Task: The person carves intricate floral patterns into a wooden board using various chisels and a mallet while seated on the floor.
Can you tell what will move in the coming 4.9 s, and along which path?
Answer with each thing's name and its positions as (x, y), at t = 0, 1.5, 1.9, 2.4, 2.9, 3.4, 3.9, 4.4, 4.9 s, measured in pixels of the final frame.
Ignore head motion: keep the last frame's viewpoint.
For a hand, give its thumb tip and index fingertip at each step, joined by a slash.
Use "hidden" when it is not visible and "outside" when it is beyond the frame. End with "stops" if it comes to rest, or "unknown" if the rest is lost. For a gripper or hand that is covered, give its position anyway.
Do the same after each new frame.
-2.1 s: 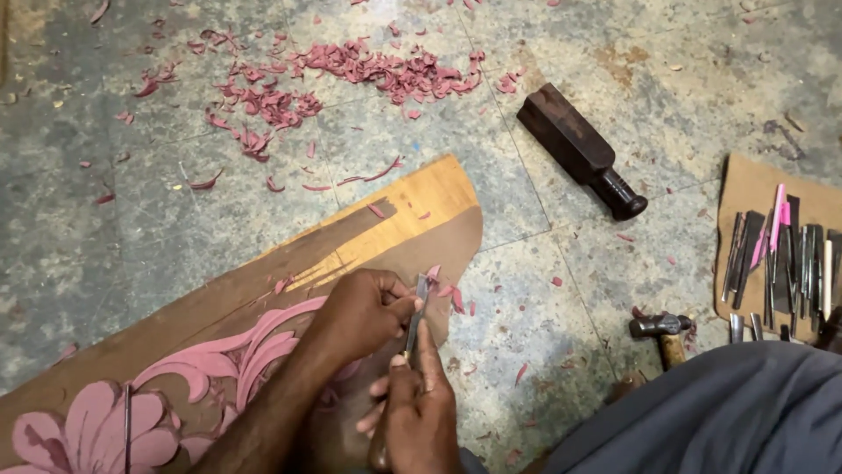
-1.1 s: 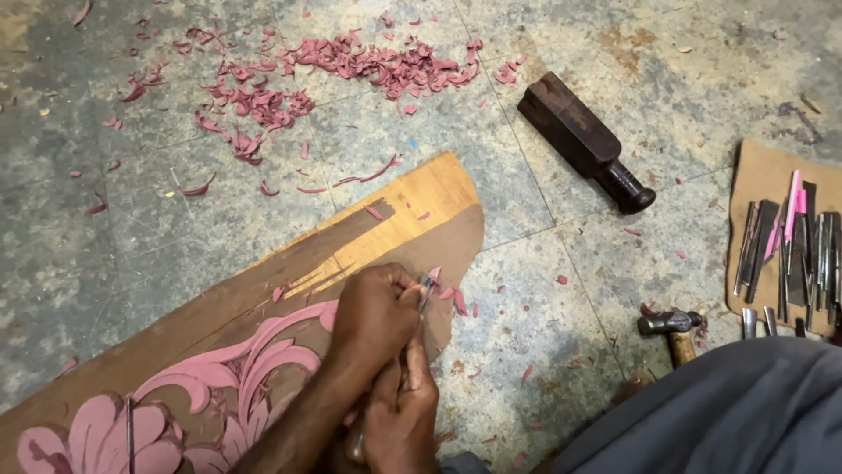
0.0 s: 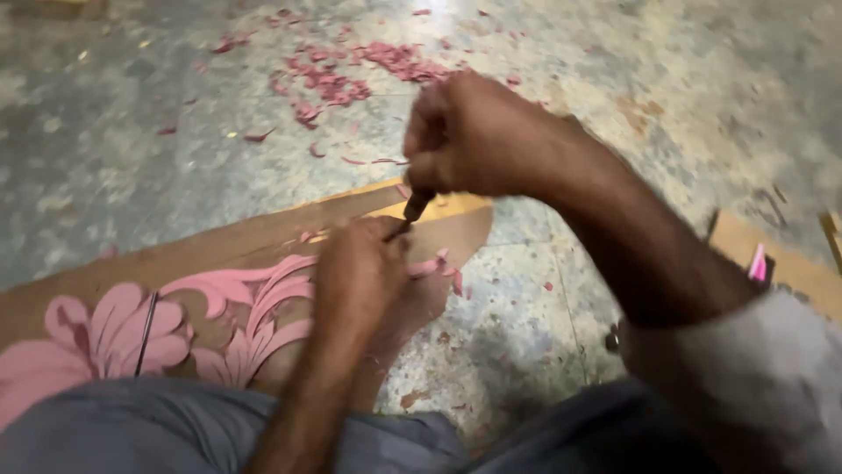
wooden-handled chisel: (416, 204) (366, 226) (373, 222) (380, 218) (350, 230) (354, 215) (377, 230) (386, 226) (386, 219)
left hand: (402, 245)/(406, 235) (415, 233)/(412, 243) (421, 232)/(416, 244) (423, 230)/(418, 238) (420, 237)/(408, 245) (420, 235)/(407, 245) (423, 243)/(418, 251) (428, 236)/(421, 243) (420, 243)/(414, 234)
right hand: (419, 187)/(418, 171) (103, 159)/(219, 182) (130, 177)/(219, 201) (160, 135)/(253, 172) (180, 108)/(272, 124) (145, 200)/(227, 204) (199, 239)/(265, 245) (212, 237)/(255, 234) (256, 250)/(299, 245)

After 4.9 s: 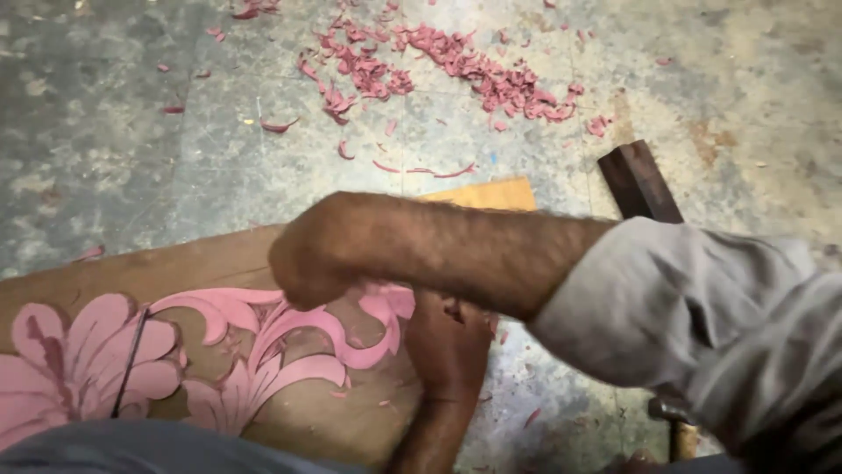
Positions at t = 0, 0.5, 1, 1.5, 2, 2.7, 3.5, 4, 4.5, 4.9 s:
wooden-handled chisel: (431, 269) (431, 260) (442, 268) (425, 256) (452, 250) (408, 262) (425, 262) (444, 273) (516, 257) (754, 194)
left hand: (463, 295)/(456, 282) (479, 284)/(464, 290) (479, 284)/(469, 292) (469, 285)/(453, 277) (478, 299)/(473, 284) (460, 289)/(447, 284) (469, 285)/(459, 293) (476, 287)/(465, 291) (479, 300)/(465, 279) (489, 305)/(473, 303)
right hand: (274, 296)/(324, 288) (264, 252)/(324, 263) (294, 242)/(338, 242) (389, 240)/(386, 216) (503, 242)/(491, 182) (226, 246)/(319, 252) (297, 253)/(344, 258) (314, 243)/(350, 248) (510, 230)/(523, 234) outside/(804, 221)

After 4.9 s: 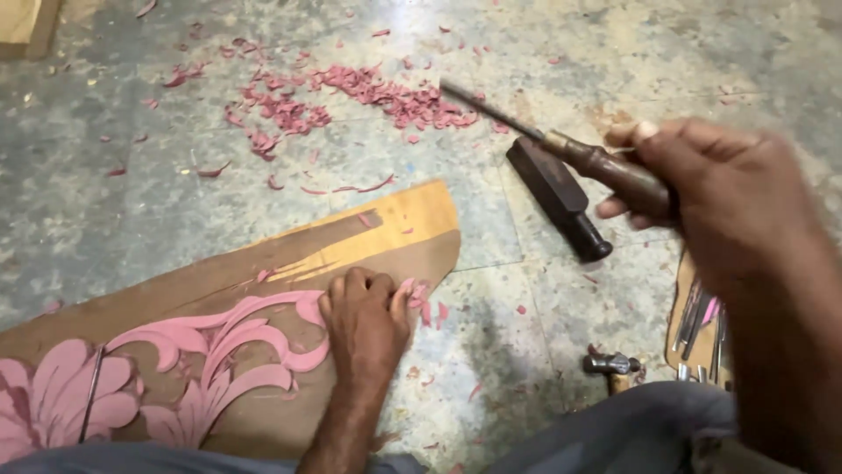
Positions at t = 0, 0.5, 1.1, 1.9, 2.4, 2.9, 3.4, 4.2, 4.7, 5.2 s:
wooden-handled chisel: (566, 147) (517, 198) (534, 190) (504, 225) (350, 253) (289, 253) (294, 251) (320, 268) (337, 273) (523, 158)
left hand: (407, 290)/(393, 291) (422, 285)/(397, 290) (405, 317)/(389, 307) (388, 323)/(356, 289) (354, 305)/(355, 299) (361, 281)/(355, 272) (362, 279)/(356, 277) (364, 281)/(356, 288) (373, 280)/(362, 287) (389, 294)/(375, 286)
right hand: (637, 140)/(609, 162) (543, 197)/(526, 212) (558, 192)/(543, 203) (526, 231)/(518, 232) (340, 232)/(346, 223) (138, 261)/(205, 222) (74, 250)/(190, 265) (177, 271)/(230, 274) (217, 263)/(245, 255) (551, 145)/(555, 157)

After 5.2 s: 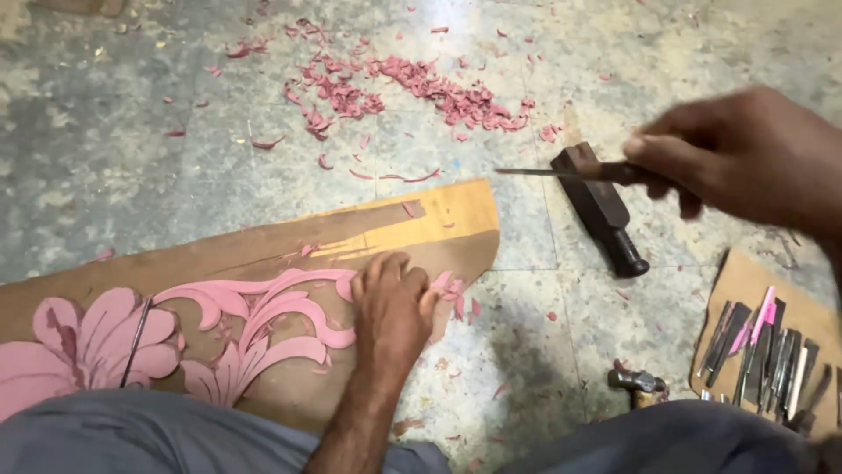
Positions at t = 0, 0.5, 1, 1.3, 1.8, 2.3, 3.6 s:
wooden-handled chisel: (599, 171) (564, 259) (568, 255) (566, 259) stops
left hand: (436, 293)/(424, 283) (448, 285)/(426, 279) (421, 283)/(388, 264) (428, 304)/(400, 265) (418, 336)/(425, 325) (410, 331)/(410, 318) (484, 347)/(446, 295)
right hand: (632, 161)/(631, 173) (591, 249)/(588, 273) (596, 246)/(592, 267) (595, 249)/(590, 273) stops

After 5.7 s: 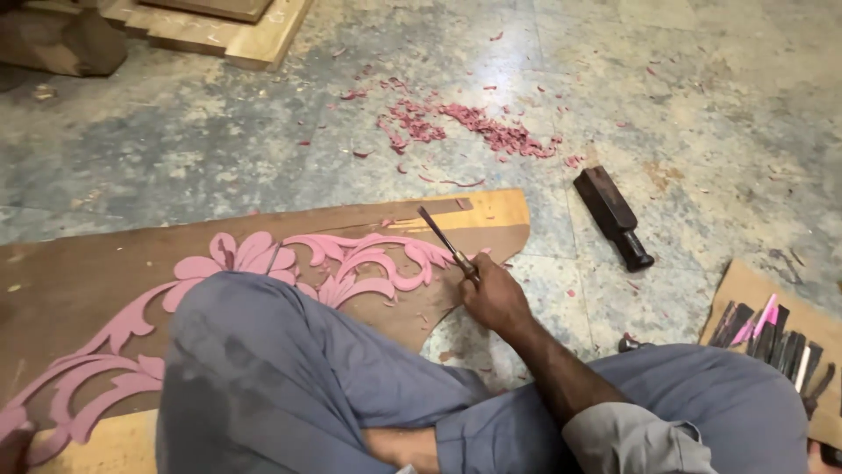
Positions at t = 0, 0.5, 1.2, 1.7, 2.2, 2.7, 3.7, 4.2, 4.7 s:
wooden-handled chisel: (459, 257) (466, 258) (494, 255) (523, 236) (580, 180) (504, 199) (421, 252) (401, 276) (391, 287)
wooden board with pink floral carving: (237, 283) (239, 291) (264, 288) (310, 284) (299, 284) stops
left hand: (47, 402)/(37, 420) (40, 400)/(44, 420) (12, 394)/(33, 415) (73, 374)/(77, 383) (328, 313)/(325, 270) (427, 307)/(430, 277) (392, 239)/(394, 257) (403, 256)/(407, 276) (385, 270)/(390, 286)
right hand: (468, 280)/(475, 274) (475, 282)/(480, 272) (494, 272)/(504, 267) (516, 256)/(531, 253) (557, 203)/(556, 204) (494, 222)/(500, 225) (425, 269)/(429, 274) (386, 283)/(394, 263) (376, 288)/(378, 274)

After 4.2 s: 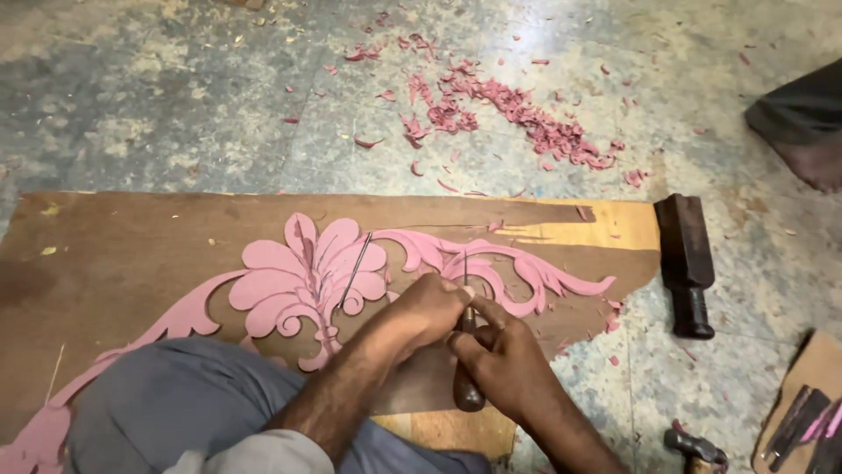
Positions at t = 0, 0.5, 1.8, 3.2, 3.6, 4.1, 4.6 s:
wooden-handled chisel: (467, 323) (458, 341) (588, 285) (611, 327) (694, 271) (574, 264) (561, 283)
wooden board with pink floral carving: (303, 287) (303, 287) (315, 298) (335, 307) stops
thin metal carving gouge: (355, 270) (355, 270) (355, 270) (355, 270) (355, 270) (355, 270) (388, 279)
left hand: (468, 292)/(468, 317) (447, 312)/(447, 330) (413, 390)/(420, 352) (396, 406)/(411, 385) (286, 273)/(279, 242) (370, 291)/(366, 273) (378, 294)/(379, 273)
right hand: (457, 340)/(458, 302) (449, 352)/(440, 321) (583, 300)/(593, 289) (590, 346)/(615, 343) (675, 285)/(672, 267) (562, 277)/(563, 267) (548, 293)/(550, 291)

